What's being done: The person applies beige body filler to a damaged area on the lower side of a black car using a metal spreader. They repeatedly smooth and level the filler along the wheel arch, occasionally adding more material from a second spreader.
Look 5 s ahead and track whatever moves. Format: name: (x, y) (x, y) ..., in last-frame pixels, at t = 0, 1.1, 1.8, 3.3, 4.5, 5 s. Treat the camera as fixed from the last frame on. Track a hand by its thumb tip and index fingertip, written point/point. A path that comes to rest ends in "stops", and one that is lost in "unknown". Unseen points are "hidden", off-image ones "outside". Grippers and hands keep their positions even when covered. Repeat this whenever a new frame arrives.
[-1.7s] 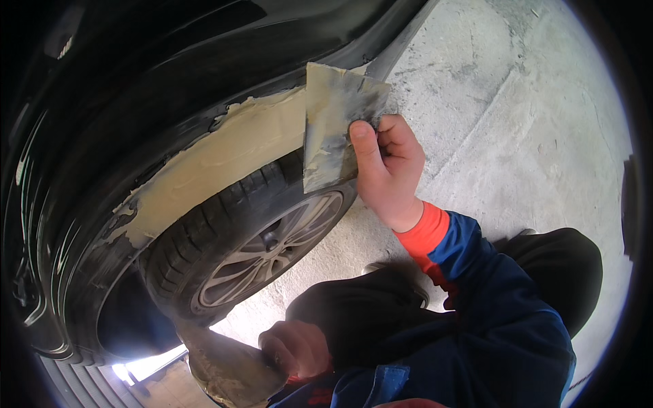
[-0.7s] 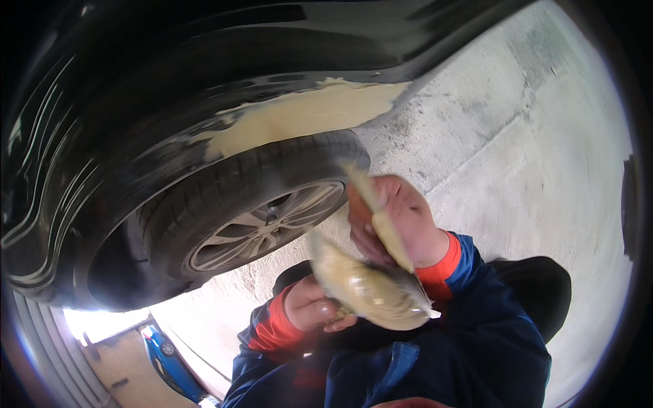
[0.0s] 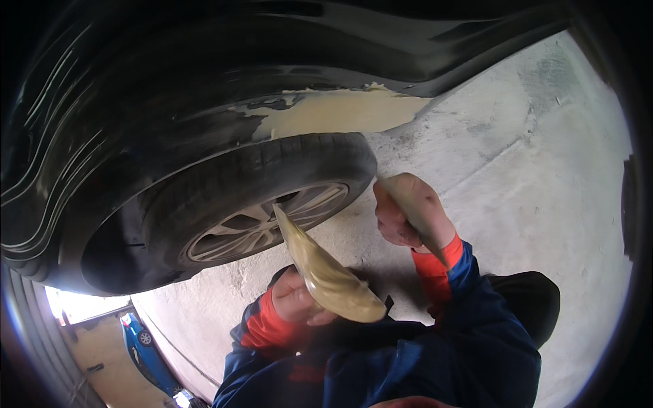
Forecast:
rectangular metal spreader: (413, 219) (383, 130) (407, 131) (315, 136) (370, 133) (378, 133)
triangular putty knife with beige filler: (329, 277) (245, 302) (248, 297) (239, 308) (256, 310) (258, 308)
left hand: (304, 300)/(343, 282) (288, 318)/(306, 318) (295, 318)/(311, 316) (275, 327)/(285, 322) (292, 322)/(316, 325) (293, 321)/(318, 324)
right hand: (400, 196)/(390, 227) (389, 143)/(395, 147) (415, 136)/(412, 139) (326, 160)/(347, 156) (375, 151)/(385, 146) (384, 147)/(392, 143)

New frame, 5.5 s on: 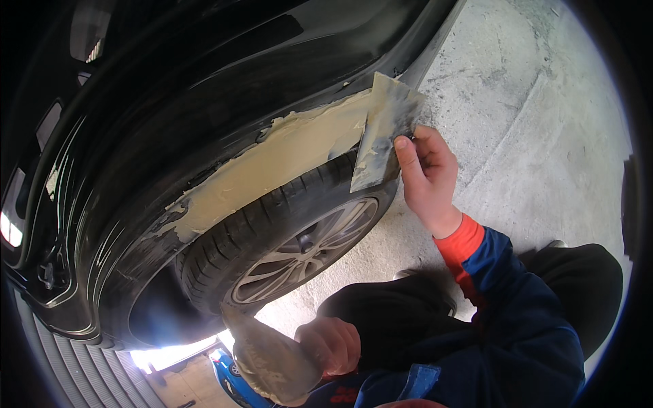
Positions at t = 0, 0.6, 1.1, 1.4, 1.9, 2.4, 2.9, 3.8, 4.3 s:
rectangular metal spreader: (385, 131) (455, 195) (291, 219) (283, 192) (350, 148) (399, 128) (361, 309) (341, 223) (371, 215)
triangular putty knife with beige filler: (267, 359) (307, 351) (260, 343) (254, 347) (251, 359) (261, 351) (303, 340) (283, 382) (286, 389)
left hand: (307, 366)/(327, 370) (326, 368)/(346, 359) (301, 361)/(307, 360) (293, 362)/(300, 364) (288, 375)/(311, 373) (306, 358)/(324, 363) (296, 344)/(335, 351) (294, 389)/(327, 406) (297, 403)/outside
right hand: (396, 142)/(402, 134) (455, 163)/(439, 177) (303, 254)/(324, 236) (297, 216)/(322, 200) (355, 164)/(369, 149) (412, 138)/(416, 139) (353, 273)/(372, 290) (373, 205)/(377, 220) (402, 191)/(396, 204)

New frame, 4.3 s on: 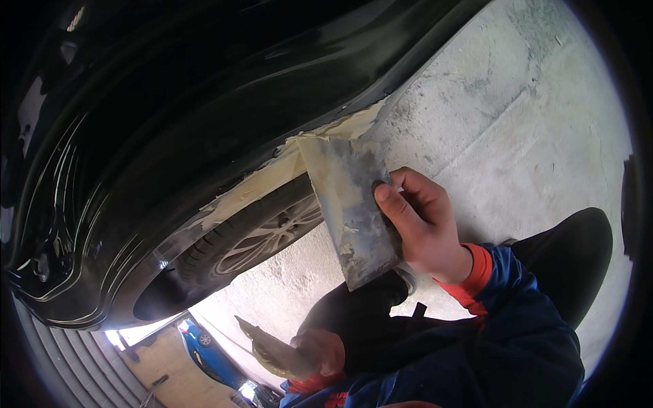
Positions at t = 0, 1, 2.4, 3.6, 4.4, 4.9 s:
rectangular metal spreader: (354, 207) (390, 182) outside outside outside (378, 375)
triangular putty knife with beige filler: (273, 352) (282, 360) (308, 407) outside (317, 378) (353, 350)
left hand: (285, 364)/(313, 370) (311, 373)/(328, 368) outside outside (303, 398)/(342, 397) (362, 365)/(306, 328)
right hand: (380, 192)/(374, 200) (412, 164)/(408, 182) outside outside outside (390, 378)/(372, 359)

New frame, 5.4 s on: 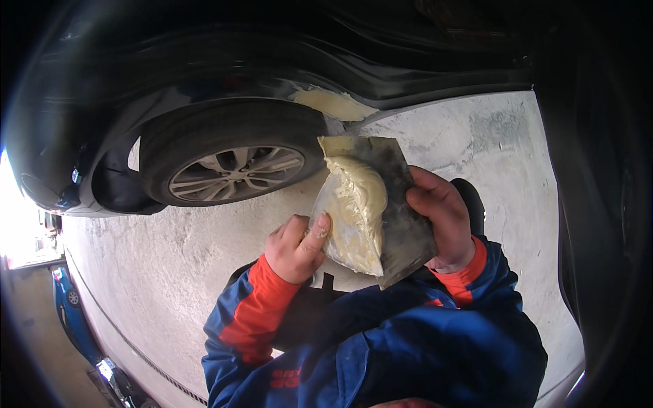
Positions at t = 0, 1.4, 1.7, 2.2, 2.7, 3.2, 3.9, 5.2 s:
rectangular metal spreader: (393, 209) (396, 219) (405, 181) (399, 277) (351, 195) (284, 121) (313, 121) (367, 139)
triangular putty knife with beige filler: (352, 216) (328, 211) (369, 235) (338, 225) (237, 240) (227, 211) (234, 200) (252, 191)
left hand: (322, 238)/(322, 209) (305, 251)/(323, 257) (329, 268)/(356, 272) (295, 265)/(331, 262) (253, 266)/(281, 275) (253, 236)/(264, 241) (255, 224)/(266, 226) (275, 218)/(285, 224)
right hand: (408, 195)/(381, 175) (413, 223)/(403, 210) (404, 157)/(394, 192) (359, 223)/(355, 246) (364, 189)/(366, 204) (291, 143)/(304, 140) (319, 137)/(332, 135) (371, 150)/(370, 151)

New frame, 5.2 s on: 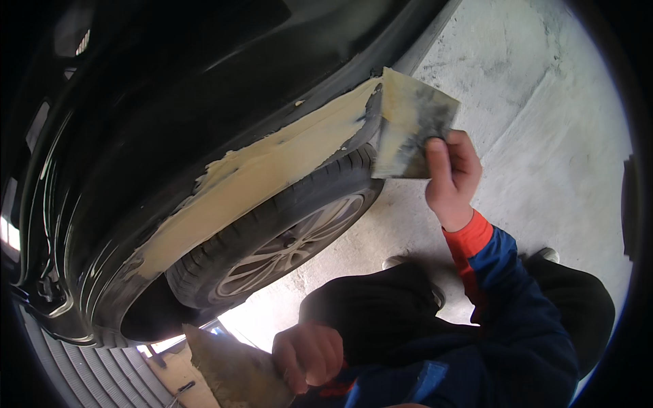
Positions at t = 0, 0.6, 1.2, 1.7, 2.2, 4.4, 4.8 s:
rectangular metal spreader: (413, 124) (326, 324) (286, 203) (329, 172) (368, 136) (293, 338) (290, 324)
triangular putty knife with beige filler: (235, 374) (267, 353) (247, 365) (248, 366) (251, 371) (318, 379) (282, 368)
left hand: (282, 387)/(299, 389) (272, 359)/(302, 366) (280, 378)/(293, 387) (285, 381)/(295, 389) (290, 384)/(301, 393) (300, 361)/(318, 368) (286, 355)/(297, 363)
right hand: (431, 142)/(431, 142) (323, 300)/(346, 304) (313, 224)/(337, 213) (348, 185)/(365, 186) (388, 144)/(393, 147) (304, 308)/(307, 313) (311, 289)/(324, 299)

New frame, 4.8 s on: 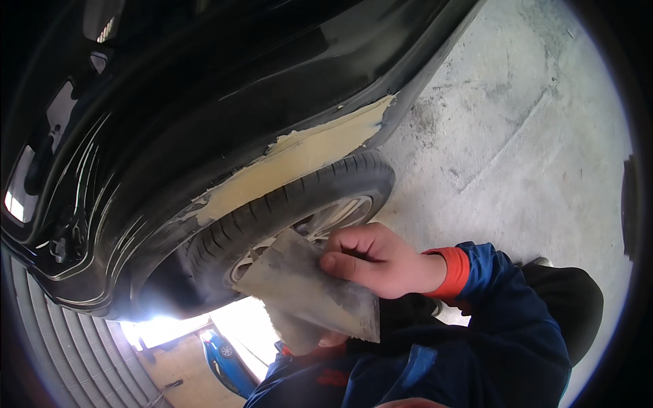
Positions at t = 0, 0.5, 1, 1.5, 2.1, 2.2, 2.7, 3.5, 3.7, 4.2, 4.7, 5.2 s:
rectangular metal spreader: (308, 286) (350, 206) (301, 223) (324, 211) (350, 202) (355, 201) (371, 193) (403, 174) (413, 166) (363, 277) (260, 225) (309, 176)
triangular putty knife with beige filler: (294, 331) (289, 313) (291, 317) (289, 325) (291, 330) (291, 331) (295, 332) (299, 329) (301, 328) (332, 321) (259, 320) (255, 333)
left hand: (299, 320)/(309, 324) (291, 346)/(317, 344) (298, 352)/(319, 345) (301, 351)/(321, 350) (316, 355)/(326, 353) (317, 355)/(326, 353) (320, 355)/(331, 352) (326, 350)/(340, 351) (328, 350)/(343, 351) (317, 333)/(340, 339) (285, 341)/(292, 349) (282, 350)/(289, 358)
right hand: (330, 252)/(339, 266) (372, 211)/(394, 214) (333, 231)/(359, 235) (349, 214)/(377, 228) (375, 200)/(395, 217) (380, 197)/(396, 215) (399, 188)/(403, 206) (427, 166)/(430, 189) (434, 159)/(437, 182) (383, 252)/(392, 253) (294, 239)/(316, 226) (323, 192)/(347, 190)

